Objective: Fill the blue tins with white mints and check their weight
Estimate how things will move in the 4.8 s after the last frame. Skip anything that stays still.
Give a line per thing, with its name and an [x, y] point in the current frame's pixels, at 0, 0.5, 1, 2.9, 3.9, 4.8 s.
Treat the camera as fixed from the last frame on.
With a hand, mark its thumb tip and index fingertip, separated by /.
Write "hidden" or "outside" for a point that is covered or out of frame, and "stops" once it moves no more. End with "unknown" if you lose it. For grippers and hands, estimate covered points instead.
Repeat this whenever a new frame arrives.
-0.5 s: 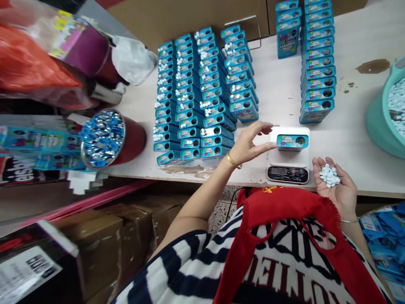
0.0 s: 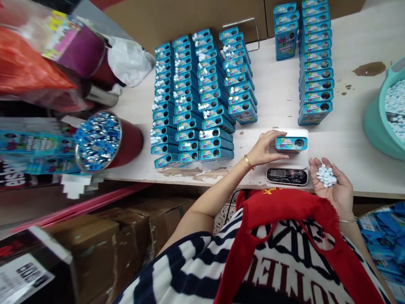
blue mint tin: [291, 144] outside outside [291, 144] [295, 143] [287, 145]
handful of white mints: [326, 176] outside outside hidden [314, 153] [325, 170]
left hand: [288, 156]/[288, 137] [399, 105]/outside outside [266, 149]/[266, 125] [291, 147]/[293, 135] [254, 140]/[256, 125]
right hand: [331, 166]/[325, 160] outside outside outside [321, 146]/[317, 142] [327, 164]/[322, 163]

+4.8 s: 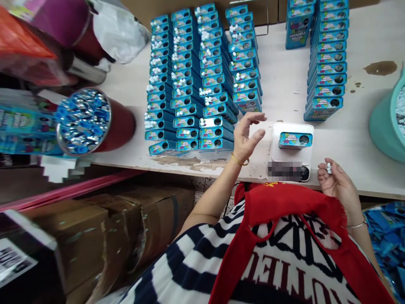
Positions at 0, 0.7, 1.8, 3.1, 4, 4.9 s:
blue mint tin: [296, 140] [296, 140] [304, 25] [300, 36] stops
blue mint tin: [247, 101] [247, 101] [247, 101] [247, 101] [307, 145] [293, 138]
handful of white mints: [329, 168] [329, 154] [339, 157] [335, 174] [321, 161] [317, 154]
left hand: [263, 132]/[265, 116] [276, 138]/[274, 127] [300, 30]/[305, 5] [306, 129]/[299, 119] [296, 148]/[306, 138] [287, 146]/[293, 141]
right hand: [333, 162]/[327, 160] [334, 141]/[324, 149] [342, 148]/[334, 153] [341, 167]/[332, 166] [332, 150]/[325, 150] [319, 141]/[319, 136]

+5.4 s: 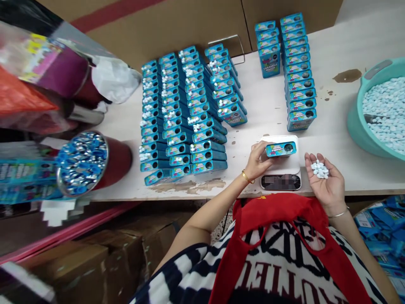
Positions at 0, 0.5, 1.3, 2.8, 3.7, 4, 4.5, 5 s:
handful of white mints: [320, 170] [317, 177] [319, 192] hidden [323, 180] [329, 182] [334, 158] hidden
left hand: [278, 157]/[275, 146] [244, 146]/[245, 134] [315, 194]/[315, 193] [313, 186]/[316, 186] [257, 140]/[260, 142] [254, 144]/[255, 146] [258, 143]/[259, 144] [252, 146]/[254, 148]
right hand: [325, 161]/[322, 156] [322, 168]/[315, 161] [315, 180]/[312, 173] unknown

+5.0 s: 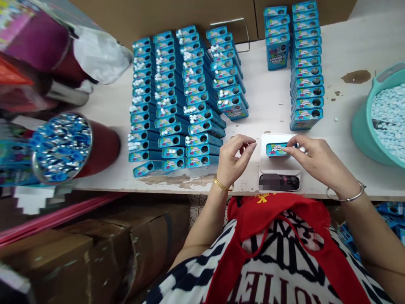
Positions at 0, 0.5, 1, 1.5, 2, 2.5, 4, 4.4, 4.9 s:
blue mint tin: [280, 149] [280, 149] [280, 149] [280, 149] [280, 149] [282, 151] [278, 122] [282, 54] [280, 60]
handful of white mints: hidden hidden hidden [338, 149] [328, 167] [319, 182] [321, 180] [322, 180] [317, 178]
left hand: [255, 144]/[256, 146] [247, 144]/[249, 147] [249, 144]/[250, 148] [247, 148]/[248, 151] [252, 150]/[253, 152] [279, 165]/[279, 144] [274, 129]/[277, 116] [276, 62]/[279, 47] [240, 110]/[238, 106]
right hand: [284, 148]/[288, 152] [314, 127]/[315, 129] [333, 119]/[336, 121] [320, 138]/[322, 138] [318, 146]/[316, 147] [314, 173]/[313, 169] [318, 168]/[315, 165] [320, 169]/[316, 166] [314, 168]/[310, 164]

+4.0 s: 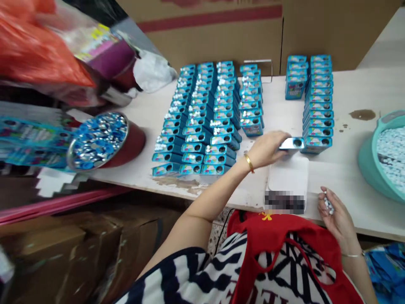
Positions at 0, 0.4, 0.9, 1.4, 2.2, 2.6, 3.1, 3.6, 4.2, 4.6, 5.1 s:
blue mint tin: [292, 144] [298, 90] [295, 94] stops
blue mint tin: [252, 126] [252, 126] [257, 125] [305, 170] [294, 173] [295, 172] [301, 174] [297, 173] [294, 171] stops
handful of white mints: [328, 204] [329, 205] [325, 201] [331, 213] [330, 207] [311, 199] [313, 193] [310, 189] [321, 196] [328, 203] hidden
left hand: [288, 150]/[292, 139] [293, 95]/[297, 85] [258, 130]/[257, 126] [303, 173]/[299, 175] [275, 175]/[273, 159] [292, 182]/[295, 165] [296, 186]/[309, 188] [292, 180]/[301, 176] [292, 183]/[290, 163] [260, 163]/[263, 156] [262, 164]/[264, 159]
right hand: [326, 192]/[323, 188] [328, 193]/[323, 189] [322, 191]/[318, 187] [331, 201]/[328, 201] [329, 196]/[327, 193] [316, 185]/[308, 185] [312, 180]/[310, 174] [313, 176]/[312, 173] [326, 187]/[324, 182] [329, 191]/[325, 191] unknown

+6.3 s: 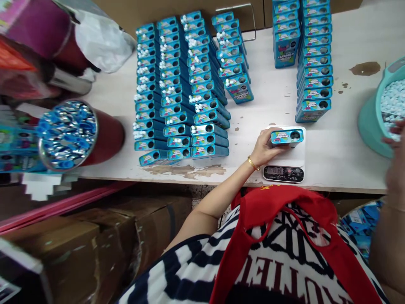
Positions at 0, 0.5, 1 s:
left hand: [289, 148]/[284, 132] [255, 142]/[255, 125] [254, 142]/[253, 135]

